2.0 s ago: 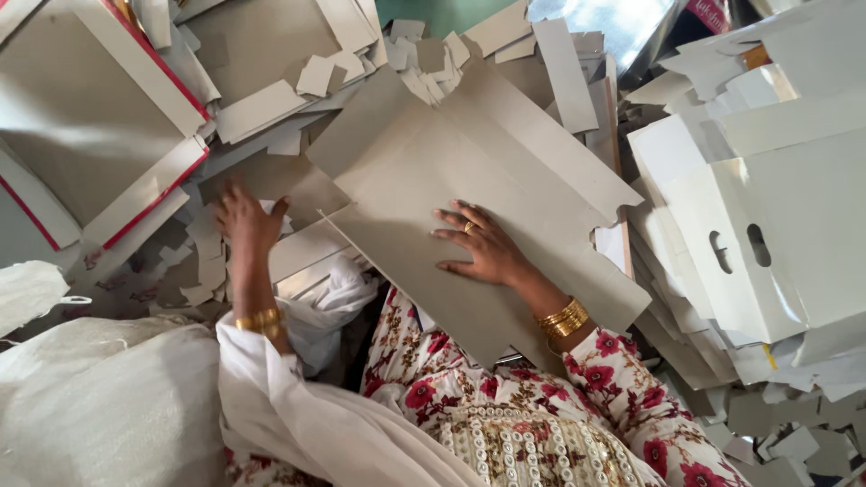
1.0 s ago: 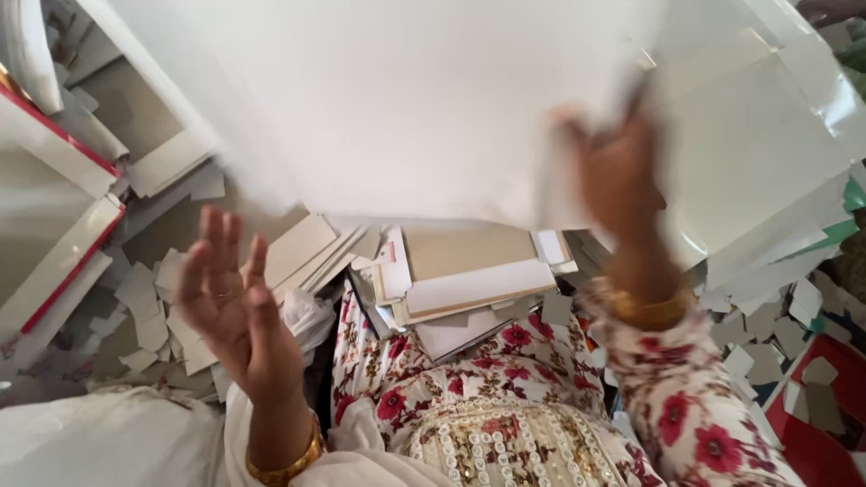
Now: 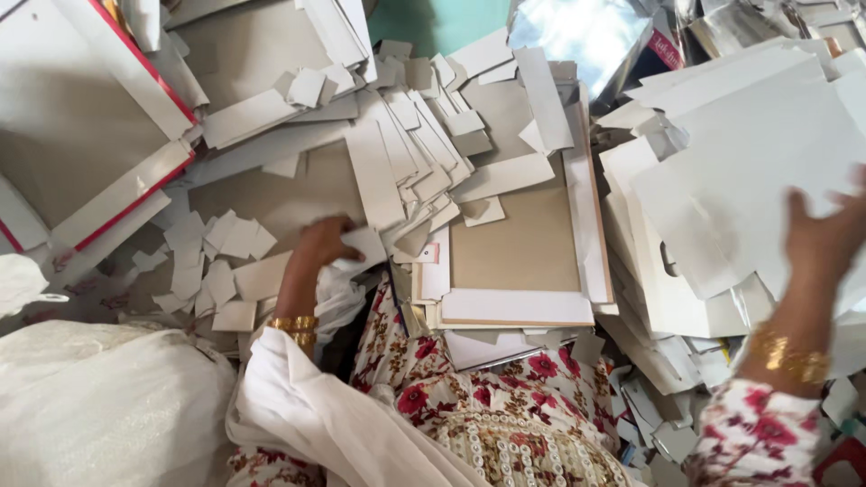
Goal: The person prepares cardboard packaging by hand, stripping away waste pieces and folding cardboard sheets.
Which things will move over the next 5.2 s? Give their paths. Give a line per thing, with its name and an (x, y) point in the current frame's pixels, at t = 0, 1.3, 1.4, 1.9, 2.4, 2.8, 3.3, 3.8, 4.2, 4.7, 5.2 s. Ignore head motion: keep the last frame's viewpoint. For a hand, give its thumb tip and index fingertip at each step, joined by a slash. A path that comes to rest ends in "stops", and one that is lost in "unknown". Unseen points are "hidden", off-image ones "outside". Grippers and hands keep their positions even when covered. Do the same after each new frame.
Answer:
white and grey die-cut cardboard sheet: (277, 203) (399, 229) (396, 228) (391, 230) (399, 229) (398, 231) (392, 242) (402, 224) (394, 217) (401, 214) (368, 213)
small cardboard waste tab: hidden (494, 259) (494, 259) (477, 267) (456, 256) (483, 313) hidden hidden hidden hidden hidden
small white cardboard waste square: hidden (465, 169) (465, 169) (465, 169) (465, 169) (465, 169) (465, 169) (465, 169) (458, 159) (442, 163) hidden
left hand: (367, 255)/(349, 221) (496, 308)/(485, 244) (496, 303)/(482, 243) (489, 306)/(486, 277) (449, 251)/(458, 255) (483, 291)/(485, 289) (493, 312)/(495, 302) (366, 208)/(339, 176) (487, 204)/(467, 150) (436, 162)/(433, 157) (450, 183)/(457, 163)

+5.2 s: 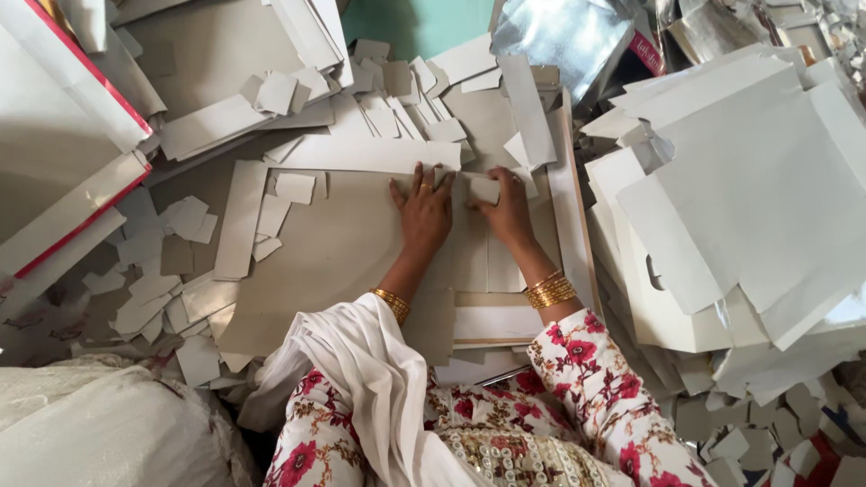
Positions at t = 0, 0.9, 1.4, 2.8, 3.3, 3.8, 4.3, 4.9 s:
white and grey die-cut cardboard sheet: (365, 250) (363, 257) (403, 280) (432, 263) (466, 226) (474, 240) (496, 256) (536, 320)
small grey cardboard waste tab: (482, 189) (461, 106) hidden hidden hidden hidden hidden hidden
left hand: (444, 196)/(451, 175) (459, 212)/(442, 178) (430, 253)/(424, 205) (388, 180)/(383, 134) (356, 76)/(308, 24) (361, 152)/(344, 133) (360, 232)/(356, 216) (464, 252)/(459, 204)
right hand: (470, 202)/(488, 170) (449, 103)/(491, 81) (424, 180)/(439, 138) (492, 170)/(489, 158) (564, 130)/(552, 115) (491, 82)/(495, 72) (523, 59)/(525, 47) (466, 263)/(479, 277)

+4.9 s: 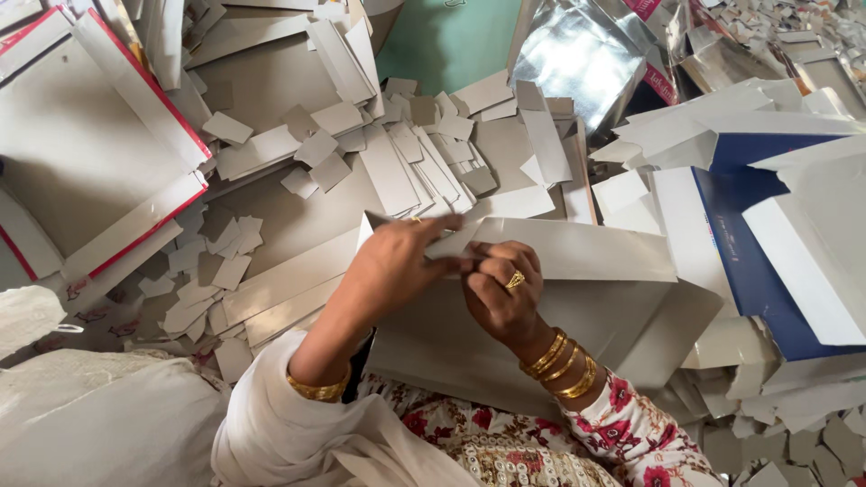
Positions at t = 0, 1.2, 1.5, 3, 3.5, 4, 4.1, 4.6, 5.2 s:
white and grey die-cut cardboard sheet: (528, 318) (516, 323) (498, 311) (503, 275) (488, 265) (706, 200) outside (855, 225) (817, 213)
left hand: (462, 255)/(458, 213) (422, 203)/(429, 210) (439, 216)/(421, 180) (424, 222)/(414, 224) (387, 209)/(381, 211) (391, 161)/(364, 131) (427, 188)/(412, 159) (440, 251)/(437, 234) (410, 256)/(382, 220)
right hand: (464, 266)/(476, 279) (450, 269)/(465, 206) (480, 234)/(482, 224) (528, 176)/(557, 130) (590, 237)/(610, 214) (697, 184)/(732, 172) (701, 193)/(729, 182) (699, 194)/(699, 198) (669, 183)/(700, 208)

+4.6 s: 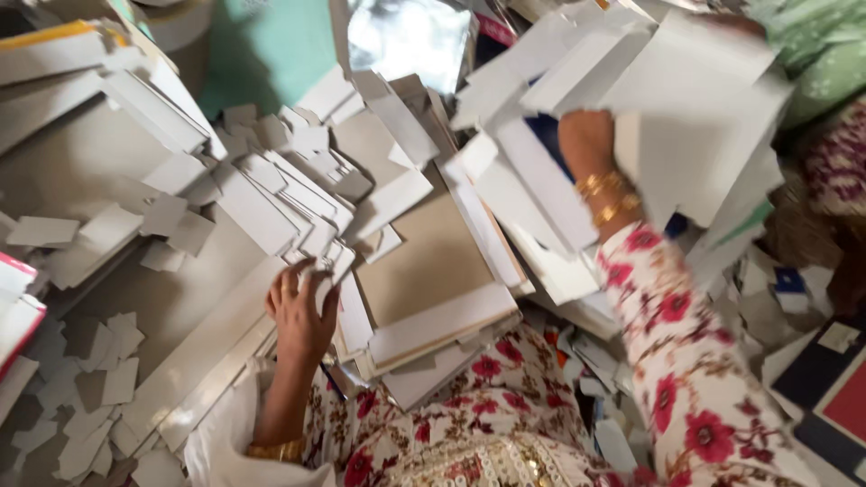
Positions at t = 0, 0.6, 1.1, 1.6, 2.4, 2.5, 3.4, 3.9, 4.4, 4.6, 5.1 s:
white and grey die-cut cardboard sheet: (693, 115) (662, 113) (642, 129) stops
white and grey die-cut cardboard sheet: (189, 291) (189, 291) (211, 313) (288, 344) (281, 319) (282, 315) (301, 309) (295, 287) (326, 284) (320, 287) (295, 314)
small cardboard waste tab: hidden hidden hidden hidden hidden hidden (368, 191) (354, 197) (301, 184) (309, 177) hidden
small grey cardboard waste tab: hidden hidden hidden hidden hidden hidden (383, 287) (383, 287) (383, 287) (383, 287) (377, 318)
left hand: (336, 287)/(326, 272) (313, 299)/(266, 277) (307, 298)/(303, 288) (442, 360)/(425, 312) (403, 332)/(382, 291) (403, 332)/(382, 292) (410, 344)/(387, 303) (385, 230)/(360, 181) (285, 176)/(307, 171) (289, 182)/(316, 172) (405, 313)/(399, 268)
right hand: (566, 125)/(567, 128) (537, 124)/(574, 135) (383, 229)/(384, 200) (389, 226)/(387, 204) (452, 347)/(442, 308) (450, 336)/(442, 314) (409, 194)/(409, 180) (425, 215)/(417, 201) (422, 217)/(419, 201) (424, 216)/(420, 200) (420, 226)/(414, 213)

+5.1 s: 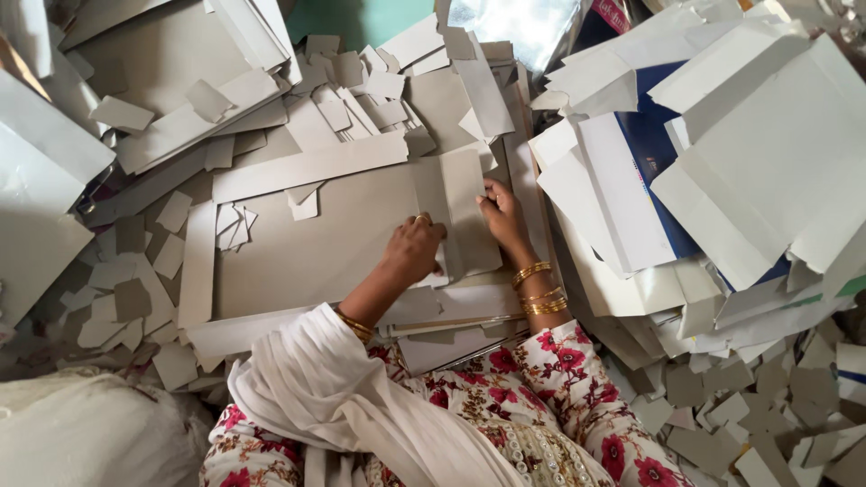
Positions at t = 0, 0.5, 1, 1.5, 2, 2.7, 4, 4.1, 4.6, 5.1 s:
white and grey die-cut cardboard sheet: (345, 241) (337, 247) (332, 242) (331, 247) (335, 262) (386, 255) (414, 259) (416, 259) (412, 259) (406, 254)
small grey cardboard waste tab: (433, 264) (433, 255) (413, 256) (436, 268) hidden hidden hidden hidden hidden hidden
left hand: (441, 275)/(448, 230) (439, 256)/(428, 233) (433, 263)/(415, 228) (440, 311)/(413, 243) (485, 327)/(444, 271) (499, 335)/(505, 321) (316, 235)/(276, 205) (323, 227)/(270, 196) (352, 227)/(341, 192) (208, 199)/(213, 160)
right hand: (479, 198)/(477, 183) (462, 227)/(473, 191) (451, 254)/(424, 229) (456, 259)/(453, 255) (462, 130)/(484, 108) (387, 174)/(393, 127) (412, 187)/(423, 160) (401, 192)/(421, 161) (361, 203)/(357, 170) (363, 214)/(356, 194)

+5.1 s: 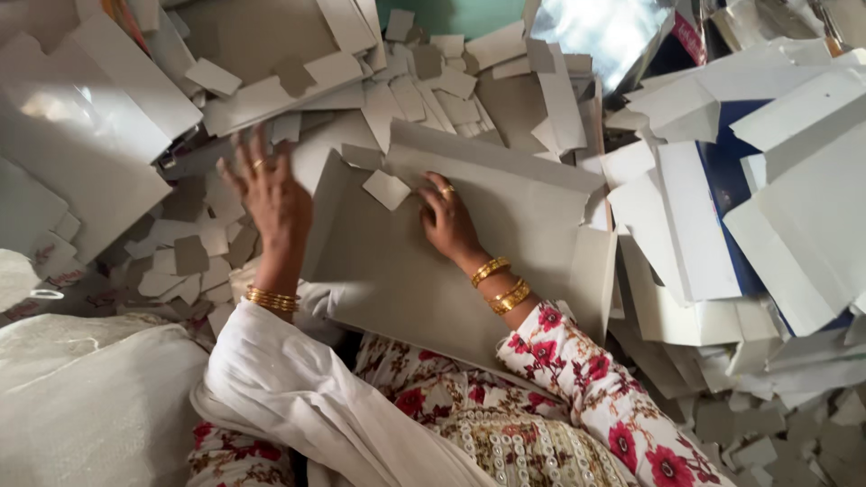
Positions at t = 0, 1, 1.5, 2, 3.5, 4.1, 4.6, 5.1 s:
white and grey die-cut cardboard sheet: (457, 257) (454, 263) (454, 260) (458, 260) (471, 184) (510, 137) (670, 149) (815, 179)
left hand: (278, 177)/(290, 141) (373, 166)/(347, 135) (293, 136)/(273, 129) (310, 235)/(288, 220) (322, 222)/(282, 161) (348, 223)/(335, 178) (489, 241)/(479, 228) (411, 231)/(395, 204)
right hand: (422, 212)/(419, 192) (422, 218)/(416, 201) (423, 219)/(416, 202) (416, 344)/(397, 303) (589, 245)/(589, 203) (609, 204)/(609, 194) (779, 228)/(804, 212) outside

